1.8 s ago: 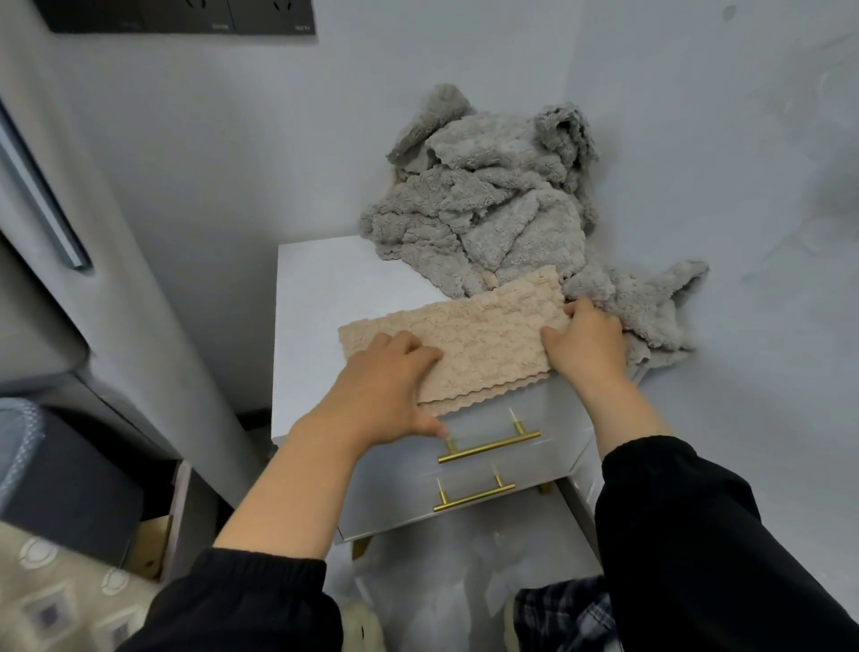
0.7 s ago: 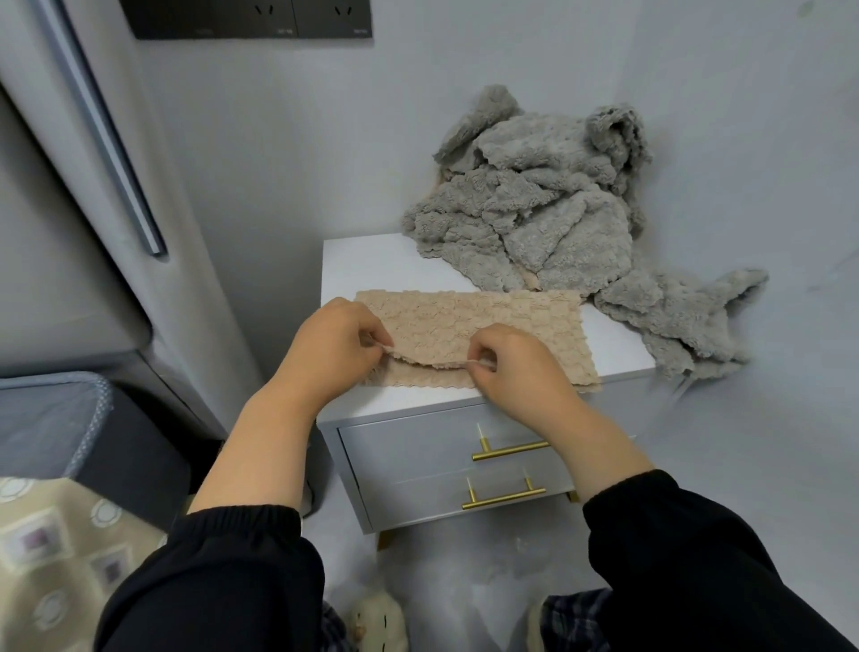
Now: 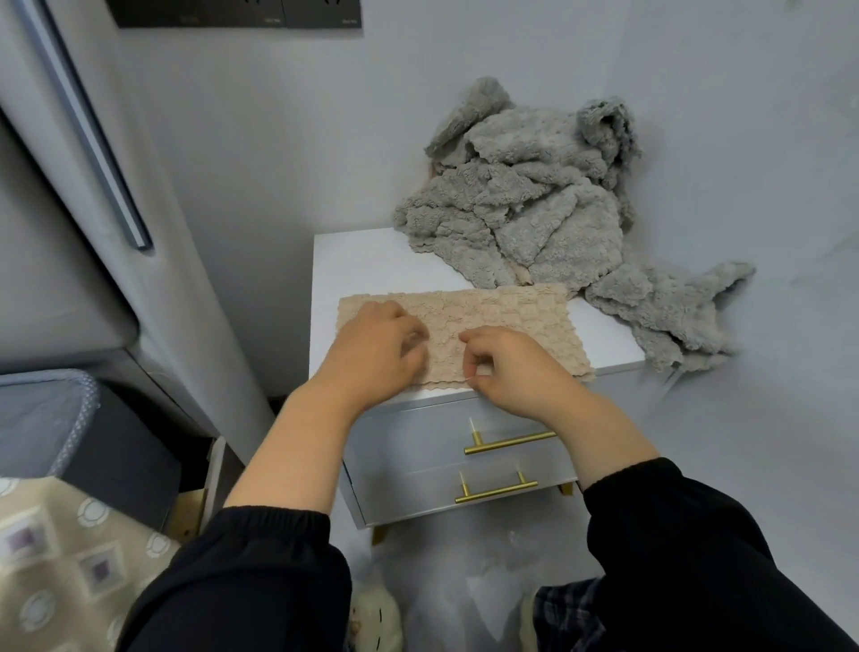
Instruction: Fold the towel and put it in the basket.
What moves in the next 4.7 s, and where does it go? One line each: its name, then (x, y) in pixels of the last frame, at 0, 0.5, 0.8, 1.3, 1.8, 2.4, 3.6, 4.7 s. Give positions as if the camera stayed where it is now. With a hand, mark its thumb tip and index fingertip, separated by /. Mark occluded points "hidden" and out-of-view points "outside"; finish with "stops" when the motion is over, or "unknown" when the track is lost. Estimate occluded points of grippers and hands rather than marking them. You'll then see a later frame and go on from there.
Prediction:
beige textured towel: (459, 333) (461, 340) (475, 388) (472, 372) (506, 360) (493, 381) (475, 394) (471, 375)
left hand: (420, 343)/(425, 333) (454, 363)/(444, 336) (475, 337)/(458, 357) (481, 323)/(480, 323) (481, 287)/(497, 285) (436, 313)/(418, 332) (414, 350)/(424, 353) (412, 317)/(419, 311)
right hand: (474, 376)/(468, 380) (548, 339)/(592, 340) (555, 336)/(567, 338) (527, 325)/(533, 290) (564, 271)/(561, 279) (548, 307)/(575, 317) (518, 342)/(516, 352) (504, 322)/(512, 305)

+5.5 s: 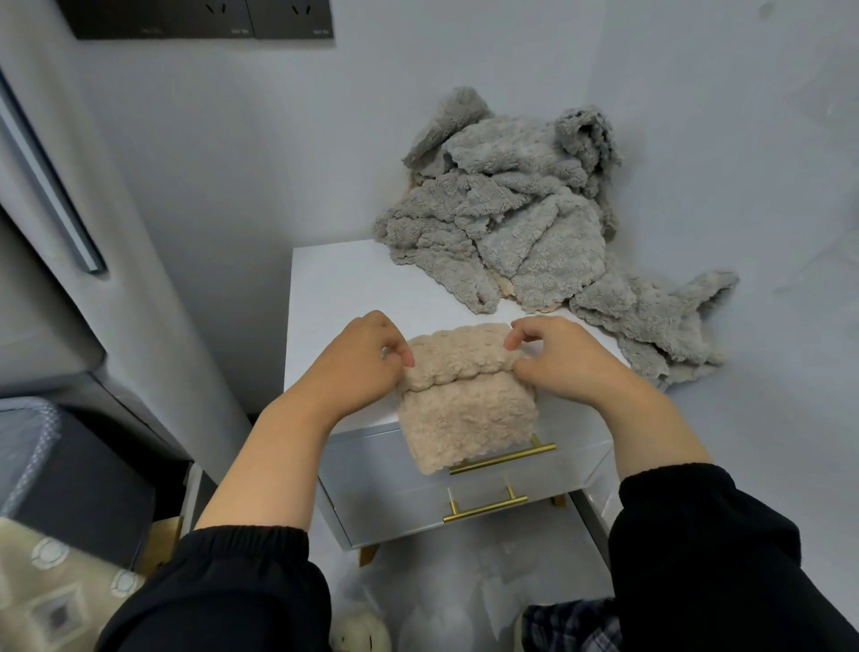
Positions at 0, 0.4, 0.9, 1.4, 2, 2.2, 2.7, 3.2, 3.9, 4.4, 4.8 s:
beige textured towel: (466, 394) (464, 396) (459, 363) (458, 353) (463, 367) (463, 370) (468, 364) (483, 330) outside outside outside
left hand: (392, 359)/(411, 369) (421, 371)/(409, 336) (410, 339)/(404, 320) (398, 345)/(408, 328) (435, 376)/(415, 365) (437, 384)/(423, 344) (447, 375)/(429, 351) (471, 337)/(442, 321) outside outside outside
right hand: (515, 360)/(503, 352) (496, 357)/(495, 326) (498, 327)/(482, 307) (515, 343)/(491, 319) (487, 366)/(497, 358) (486, 375)/(481, 322) (487, 366)/(493, 350) (520, 312)/(507, 307) outside outside outside

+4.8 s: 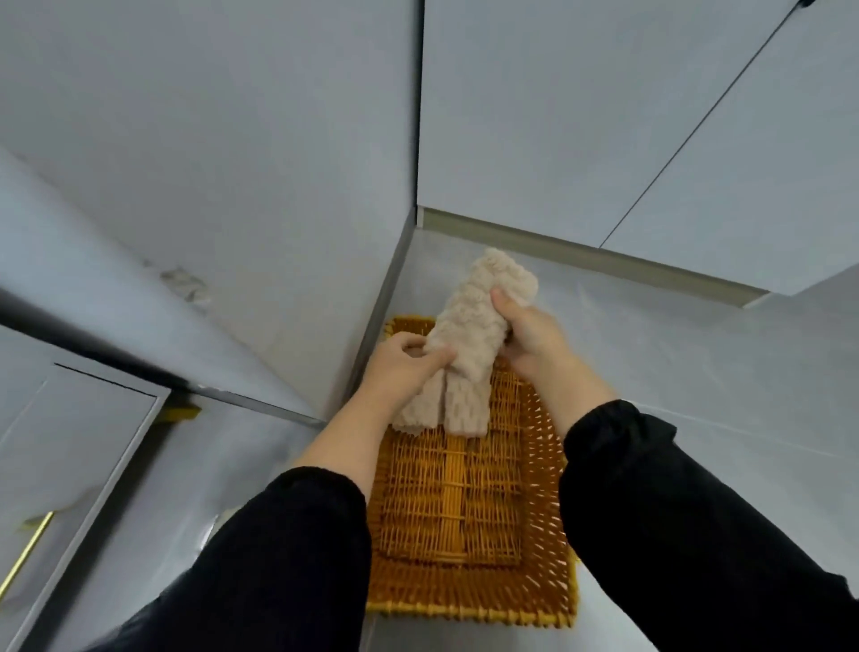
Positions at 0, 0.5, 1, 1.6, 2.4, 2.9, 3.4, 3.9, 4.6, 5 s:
beige textured towel: (476, 316) (516, 399) (506, 397) (512, 393) (516, 401) (516, 401) hidden hidden hidden hidden
left hand: (455, 345)/(434, 340) (391, 402)/(381, 400) (384, 402)/(379, 402) (384, 400)/(377, 399) (404, 387)/(388, 366) (294, 391)/(293, 324) unknown
right hand: (487, 293)/(483, 295) (526, 381)/(525, 379) (520, 378)/(522, 370) (470, 406)/(500, 379) (465, 374)/(485, 343) (383, 353)/(376, 280) outside outside outside unknown

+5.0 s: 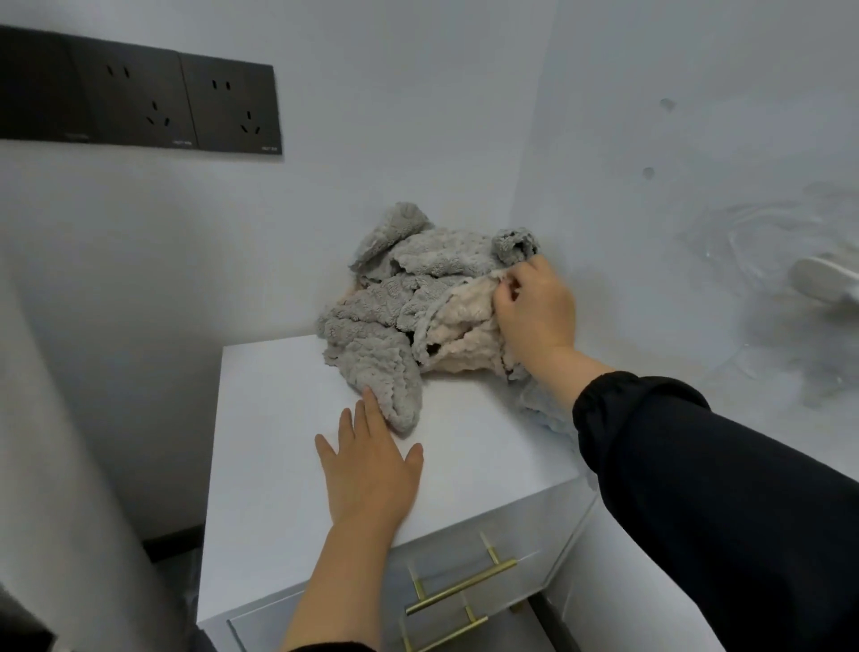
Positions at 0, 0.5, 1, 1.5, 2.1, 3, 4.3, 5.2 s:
beige textured towel: (470, 327) (457, 329) (423, 400) (272, 415) (361, 407) (419, 471) (423, 496) (430, 486)
pile of gray towels: (436, 307) (390, 308) (390, 308) (462, 332) (456, 305) (468, 326) stops
left hand: (413, 434)/(363, 385) (407, 441)/(389, 398) (422, 373)/(403, 341) (211, 388)/(221, 388) (339, 395)/(348, 398) (390, 412)/(410, 409) (294, 424)/(311, 420) (319, 447)/(312, 439)
right hand: (509, 280)/(507, 286) (515, 197)/(507, 207) (420, 323)/(424, 321) (406, 428)/(398, 378) (447, 360)/(436, 322) (426, 428)/(428, 419) (532, 409)/(529, 404) (528, 415)/(547, 427)

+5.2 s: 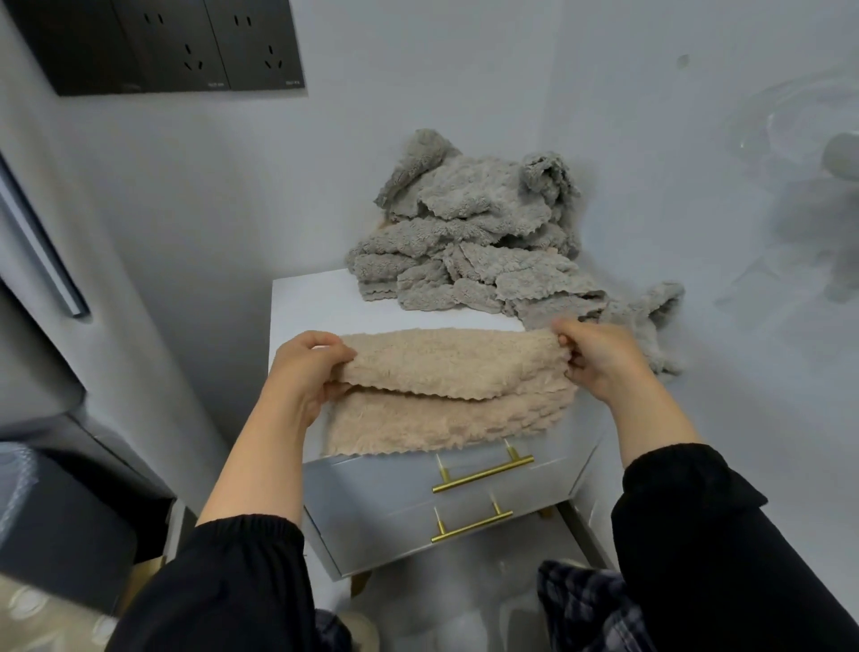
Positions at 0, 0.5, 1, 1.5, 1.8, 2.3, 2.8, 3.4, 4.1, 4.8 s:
beige textured towel: (450, 387) (465, 392) (454, 392) (437, 361) (432, 363) stops
left hand: (353, 354)/(346, 346) (364, 401)/(370, 379) (429, 400)/(411, 368) (394, 362)/(382, 335) (331, 363)/(327, 353) (343, 366)/(333, 338) (316, 366)/(311, 337) (449, 370)/(438, 337) (474, 379)/(463, 338) (475, 380)/(463, 341)
right hand: (545, 327)/(561, 335) (561, 382)/(567, 372) (525, 377)/(521, 379) (487, 371)/(489, 342) (469, 399)/(472, 351) (482, 396)/(472, 378) (472, 390)/(476, 392) (535, 386)/(523, 382) (548, 382)/(572, 423) (534, 374)/(547, 391)

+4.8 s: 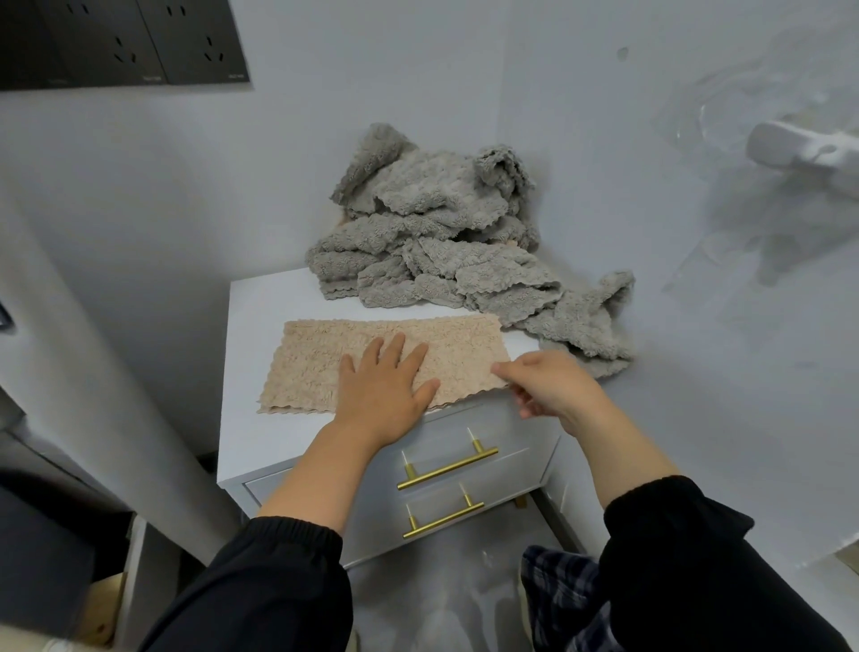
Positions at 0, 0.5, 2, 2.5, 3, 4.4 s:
beige textured towel: (389, 363) (506, 441) (448, 409) (419, 395) (423, 412) (421, 391)
left hand: (434, 374)/(423, 336) (444, 325)/(430, 327) (392, 342)/(383, 352) (355, 317)/(365, 322) (364, 367)/(374, 369) (364, 338)/(358, 328)
right hand: (491, 366)/(504, 382) (528, 294)/(519, 298) (479, 324)/(491, 308) (444, 312)/(436, 310) (457, 356)/(447, 348) (445, 332)/(447, 318)

